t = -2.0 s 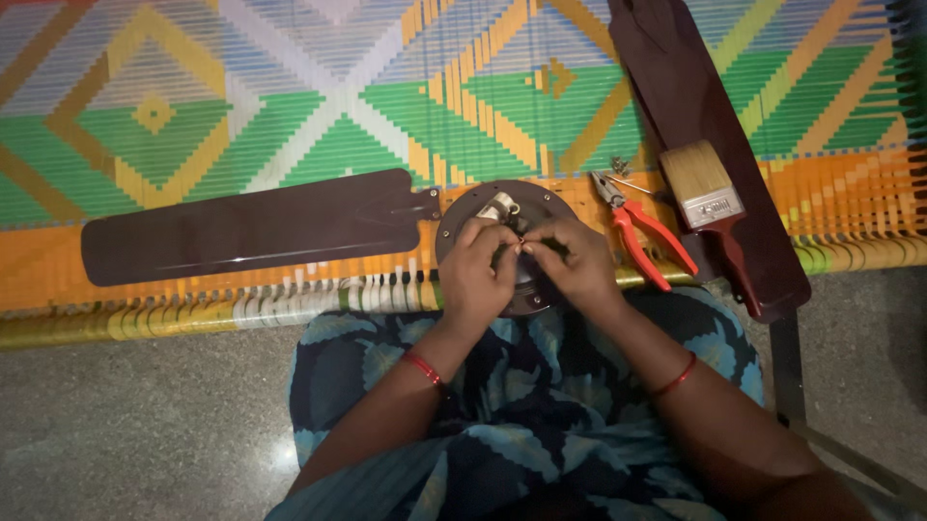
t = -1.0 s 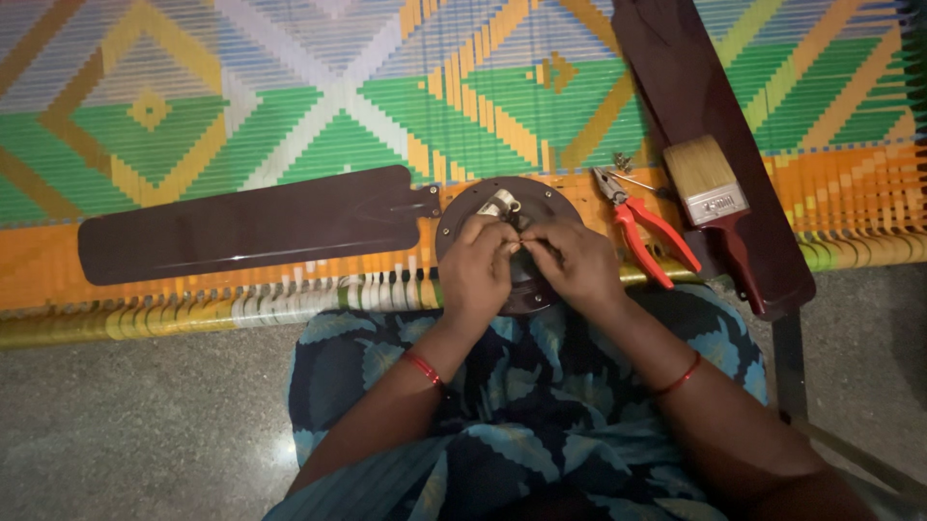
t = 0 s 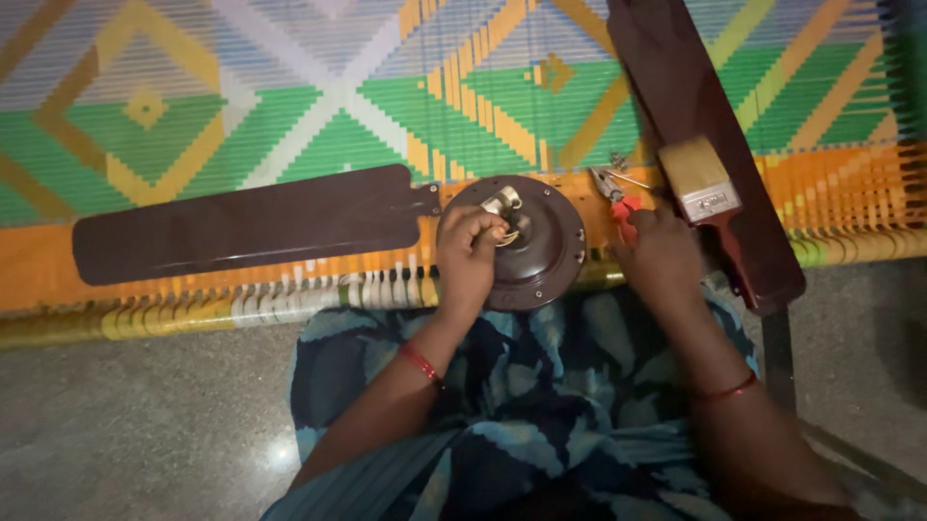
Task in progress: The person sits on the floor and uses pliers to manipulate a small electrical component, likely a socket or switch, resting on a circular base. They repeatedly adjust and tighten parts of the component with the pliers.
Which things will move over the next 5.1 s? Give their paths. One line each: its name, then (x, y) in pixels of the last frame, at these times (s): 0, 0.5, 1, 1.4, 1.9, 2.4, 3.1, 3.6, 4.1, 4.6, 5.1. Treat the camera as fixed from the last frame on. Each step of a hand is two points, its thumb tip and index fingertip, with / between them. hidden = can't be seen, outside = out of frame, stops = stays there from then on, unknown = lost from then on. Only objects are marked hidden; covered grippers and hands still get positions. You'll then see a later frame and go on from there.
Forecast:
left hand: (501, 229)/(500, 224) (497, 231)/(495, 230) (502, 231)/(500, 228) (503, 231)/(501, 228) (505, 233)/(503, 230) (508, 235)/(505, 231) (506, 232)/(505, 229) (502, 232)/(504, 228) (507, 230)/(504, 229) (508, 236)/(503, 228) (495, 246)/(492, 241)
right hand: (613, 236)/(634, 221) (616, 244)/(645, 239) (533, 249)/(528, 224) (520, 235)/(519, 225) (522, 232)/(520, 227) (522, 228)/(526, 228) (522, 239)/(522, 233) (517, 247)/(526, 247) (525, 229)/(521, 225) (527, 231)/(526, 233) (511, 249)/(514, 238)

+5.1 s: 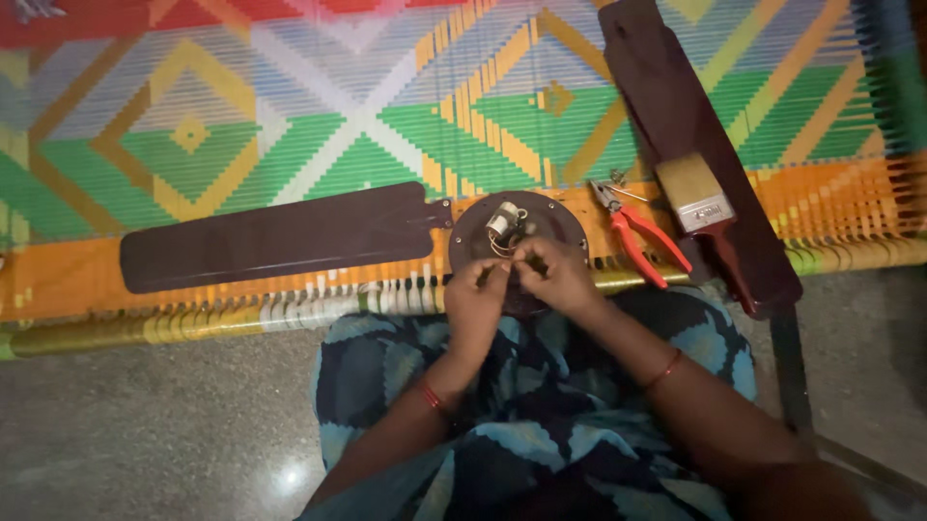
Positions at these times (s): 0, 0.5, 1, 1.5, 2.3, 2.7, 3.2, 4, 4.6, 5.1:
left hand: (504, 263)/(500, 258) (501, 269)/(504, 269) (502, 266)/(496, 268) (501, 270)/(498, 267) (491, 273)/(497, 269) (495, 269)/(500, 269) (495, 269)/(499, 270) (494, 267)/(489, 259) (521, 256)/(517, 248) (531, 248)/(530, 243)
right hand: (519, 265)/(521, 255) (515, 267)/(513, 254) (512, 270)/(511, 255) (508, 278)/(504, 260) (515, 270)/(511, 258) (513, 269)/(509, 256) (509, 272)/(507, 260) (513, 264)/(512, 253) (537, 255)/(542, 241) (542, 255)/(545, 241)

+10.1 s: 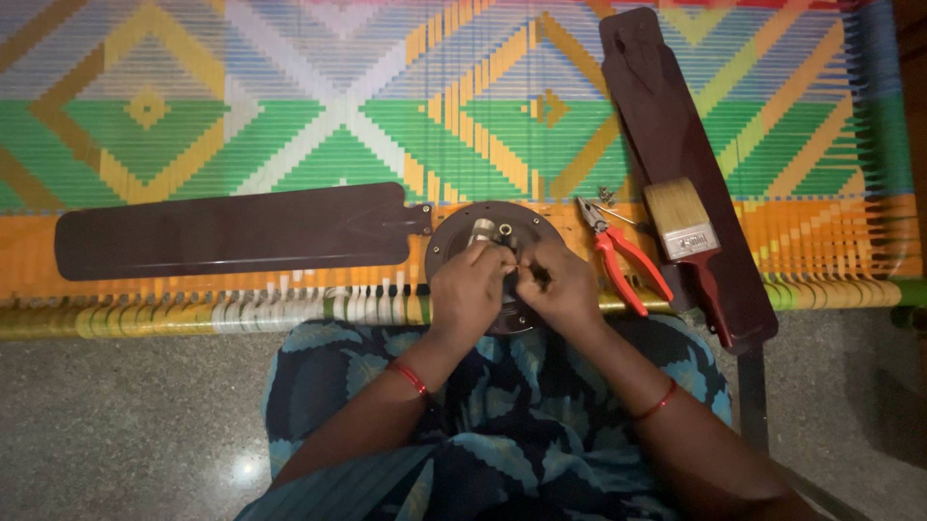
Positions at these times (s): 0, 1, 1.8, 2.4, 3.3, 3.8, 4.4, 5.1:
red-handled pliers: (610, 242) (607, 238) (602, 278) (528, 316) (537, 311) (531, 310) stops
left hand: (506, 262)/(508, 260) (511, 271)/(507, 258) (480, 251)/(482, 244) (484, 251)/(487, 247) (487, 262)/(485, 253) (484, 265)/(484, 253) (487, 264)/(489, 258) (486, 263)/(492, 259)
right hand: (524, 273)/(529, 261) (593, 279)/(629, 255) (630, 305)/(623, 292) (551, 321)/(542, 326) (556, 322)/(551, 325) (546, 318)/(542, 321) stops

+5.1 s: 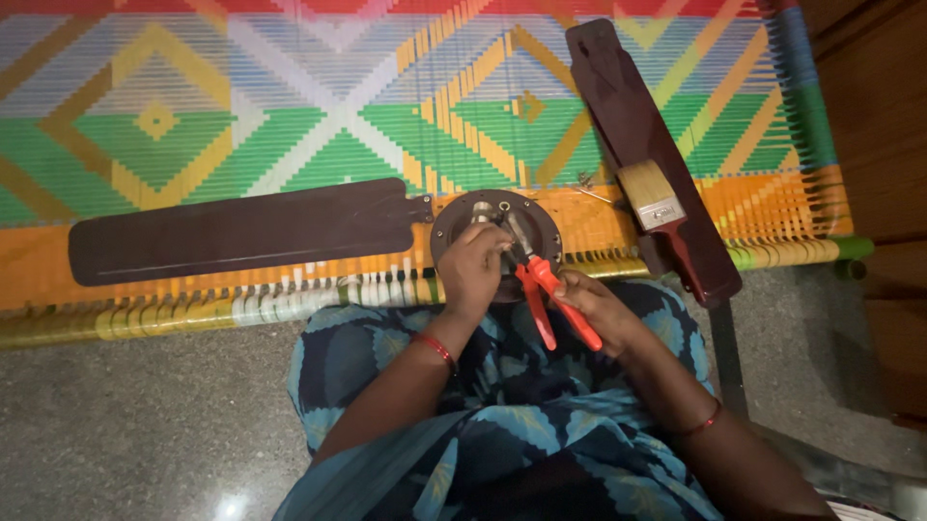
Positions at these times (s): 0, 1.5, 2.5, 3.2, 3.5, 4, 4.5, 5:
red-handled pliers: (539, 278) (552, 282) (558, 279) (556, 280) (555, 279) (552, 278) stops
white fan capacitor with wires: (481, 213) (483, 212) (500, 210) stops
left hand: (500, 242)/(506, 236) (493, 241)/(497, 230) (511, 243)/(512, 234) (520, 243)/(510, 236) (511, 248)/(507, 238) (505, 247)/(503, 236) (498, 249)/(497, 236) (485, 246)/(478, 237)
right hand: (554, 287)/(552, 293) (574, 297)/(561, 295) (573, 301)/(565, 301) (567, 299)/(562, 302) (566, 297)/(568, 304) (563, 300)/(570, 306) (559, 301)/(570, 306) (554, 306)/(565, 307)

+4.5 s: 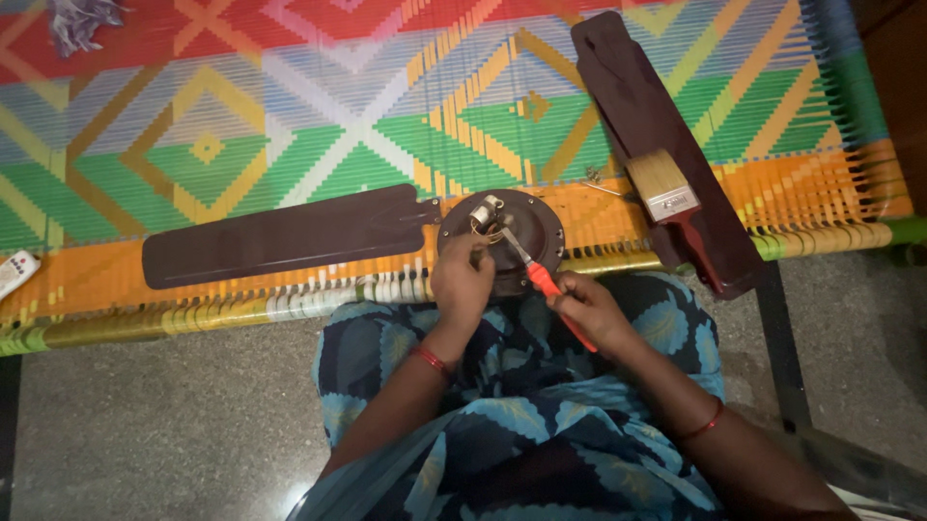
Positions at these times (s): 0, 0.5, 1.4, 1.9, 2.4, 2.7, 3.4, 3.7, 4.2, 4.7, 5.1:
red-handled pliers: (543, 281) (542, 284) (533, 288) (538, 284) (534, 289) (539, 282) (540, 270) (533, 263) stops
white fan capacitor with wires: (485, 213) (488, 211) (484, 214) (489, 213) (489, 214) (481, 212) (468, 221) stops
left hand: (485, 252)/(483, 240) (474, 250)/(468, 241) (477, 243)/(480, 248) (483, 247)/(480, 246) (491, 248)/(486, 243) (494, 246)/(493, 238) (499, 230)/(500, 230) (498, 233)/(498, 233) (497, 238)/(498, 237) stops
right hand: (551, 302)/(564, 306) (548, 306)/(561, 307) (539, 312)/(561, 308) (548, 308)/(565, 307) (541, 312)/(558, 311) (551, 309)/(562, 307) (542, 302)/(555, 290) (534, 298)/(550, 289) (524, 300)/(538, 286) (529, 296)/(544, 284) (528, 301)/(541, 277)

